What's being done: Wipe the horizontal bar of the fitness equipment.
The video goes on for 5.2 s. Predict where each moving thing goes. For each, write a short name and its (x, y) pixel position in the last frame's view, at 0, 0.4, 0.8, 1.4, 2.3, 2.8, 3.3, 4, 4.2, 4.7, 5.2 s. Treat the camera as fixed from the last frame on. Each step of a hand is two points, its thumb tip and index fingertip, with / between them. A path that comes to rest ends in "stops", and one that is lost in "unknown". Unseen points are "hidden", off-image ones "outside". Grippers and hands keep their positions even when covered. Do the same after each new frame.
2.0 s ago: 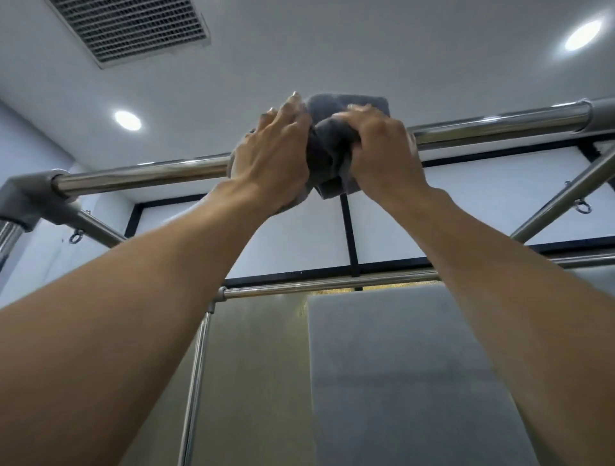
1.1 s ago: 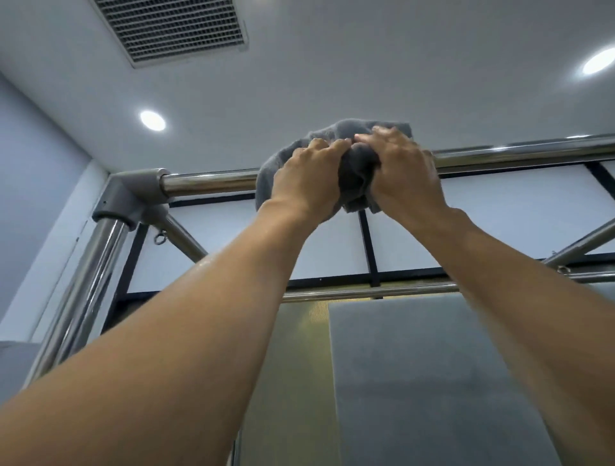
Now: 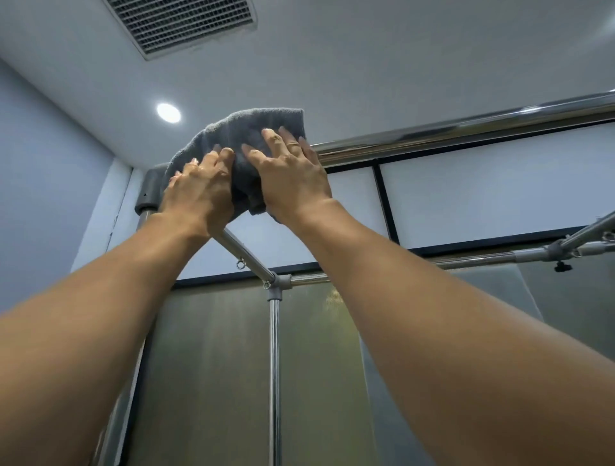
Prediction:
gray towel: (243, 159) (321, 151) (479, 128) outside (361, 142) (255, 161) (285, 198) (233, 225) (219, 239) (225, 249) (228, 250)
left hand: (232, 189)/(227, 156) (333, 185)/(327, 122) (498, 155)/(504, 86) outside (367, 161)/(374, 112) (237, 190)/(257, 136) (269, 239)/(301, 216) (224, 244)/(245, 214) (214, 249)/(231, 222) (242, 250)/(238, 235) (238, 238)/(236, 227)
right hand: (268, 179)/(244, 134) (356, 162)/(340, 127) (520, 137)/(512, 92) outside (393, 157)/(387, 118) (276, 181)/(270, 136) (300, 253)/(311, 219) (248, 251)/(247, 233) (217, 256)/(236, 217) (224, 244)/(236, 224) (239, 246)/(238, 224)

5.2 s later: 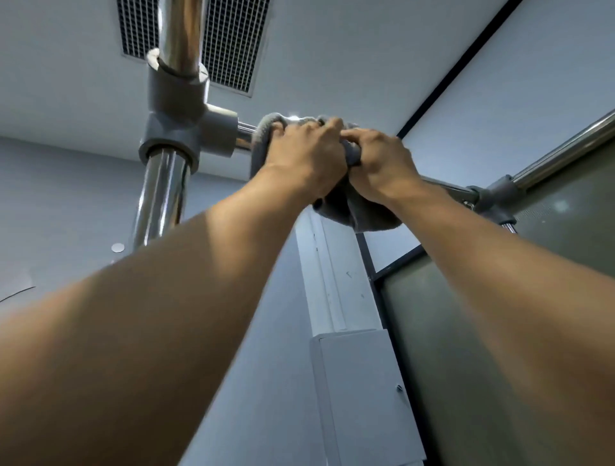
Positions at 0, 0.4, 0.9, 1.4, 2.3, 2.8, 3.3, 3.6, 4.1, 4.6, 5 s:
gray towel: (341, 173) (360, 170) (368, 177) (401, 190) (440, 194) (392, 171) (339, 170) (326, 171) (314, 146) (308, 162) (324, 162)
left hand: (336, 142)/(332, 133) (346, 160)/(350, 140) (362, 162)/(370, 132) (309, 167)/(316, 141) (316, 165)/(324, 143) (315, 140)/(325, 115) (325, 158)/(334, 107) (312, 179)/(323, 125) (301, 152)/(295, 80) (296, 161)/(293, 131) (305, 167)/(308, 130)
right hand: (350, 156)/(331, 127) (370, 160)/(354, 134) (387, 176)/(366, 146) (415, 197)/(396, 155) (443, 185)/(435, 177) (389, 161)/(382, 157) (341, 181)/(331, 140) (324, 187)/(330, 131) (320, 146)/(312, 90) (316, 171)/(311, 130) (338, 172)/(327, 123)

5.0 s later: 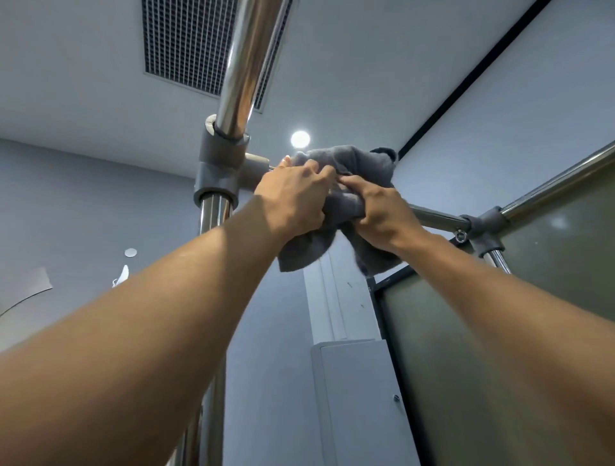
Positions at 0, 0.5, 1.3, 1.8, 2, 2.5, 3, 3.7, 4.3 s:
gray towel: (338, 202) (339, 193) (22, 237) outside (27, 312) (151, 321) (234, 313) (303, 238) (311, 226)
left hand: (322, 207)/(326, 176) (315, 184)/(336, 143) outside outside (9, 305)/(34, 254) (148, 313)/(140, 285) (235, 312)/(219, 287) (299, 239)/(282, 226) (307, 236)/(306, 211)
right hand: (350, 210)/(341, 169) (342, 198)/(340, 151) (56, 259)/(42, 178) outside (5, 308)/(44, 252) (143, 333)/(147, 285) (220, 306)/(216, 281) (280, 239)/(275, 220) (306, 233)/(290, 212)

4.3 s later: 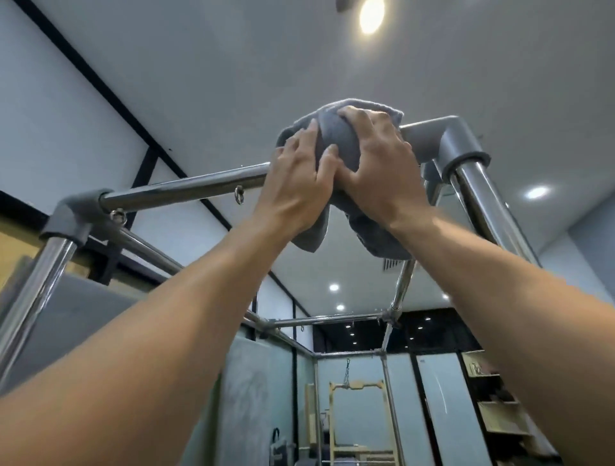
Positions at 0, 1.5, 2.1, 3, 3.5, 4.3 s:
gray towel: (341, 173) (326, 174) (239, 193) (180, 196) (164, 199) (150, 209)
left hand: (325, 146)/(316, 118) (301, 169)/(291, 116) (221, 176)/(203, 122) (166, 206)/(152, 155) (141, 203)/(141, 168) (142, 212)/(115, 168)
right hand: (330, 149)/(342, 112) (318, 131)/(325, 96) (214, 160)/(212, 131) (185, 199)/(169, 161) (159, 193)/(151, 159) (133, 196)/(127, 164)

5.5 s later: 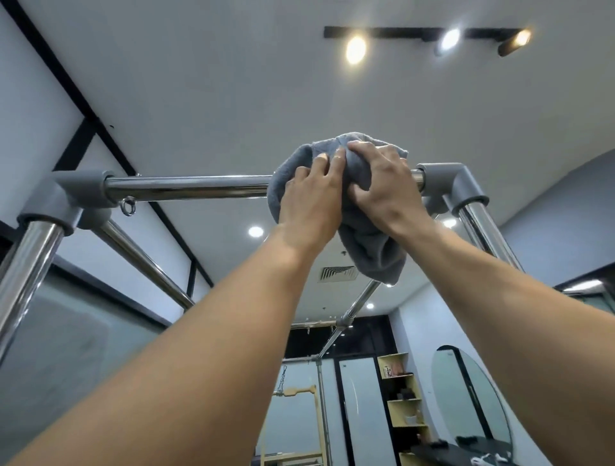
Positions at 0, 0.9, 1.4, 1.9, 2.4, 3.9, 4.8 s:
gray towel: (351, 197) outside outside outside outside (110, 267) (116, 261)
left hand: (331, 190)/(340, 143) outside outside outside outside (104, 266)/(106, 246) (106, 259)/(119, 244)
right hand: (352, 183)/(350, 143) outside outside outside outside (89, 262)/(90, 244) (95, 256)/(96, 239)

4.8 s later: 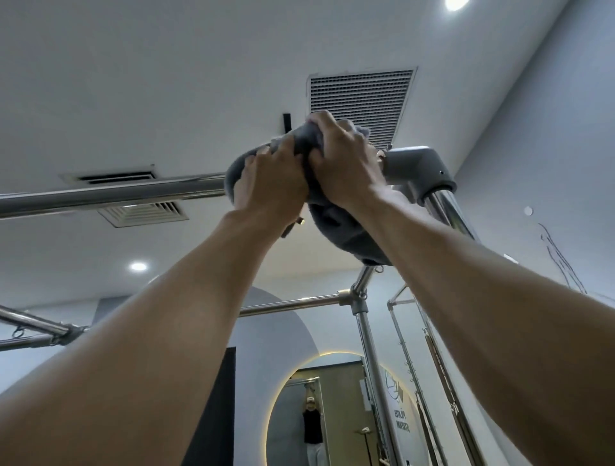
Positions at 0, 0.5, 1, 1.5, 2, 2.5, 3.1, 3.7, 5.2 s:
gray towel: (309, 178) (253, 189) (241, 193) (233, 190) (183, 199) (138, 204) (107, 207) (86, 205) outside
left hand: (293, 151)/(289, 142) (237, 166)/(232, 150) (226, 182)/(213, 157) (221, 184)/(209, 160) (166, 176)/(156, 170) (111, 180)/(109, 157) (89, 200)/(83, 176) (54, 182)/(61, 174) outside
right hand: (314, 150)/(308, 124) (255, 169)/(250, 133) (247, 174)/(238, 146) (244, 177)/(239, 147) (174, 160)/(175, 139) (116, 165)/(121, 145) (100, 187)/(99, 158) (80, 169)/(80, 147) outside

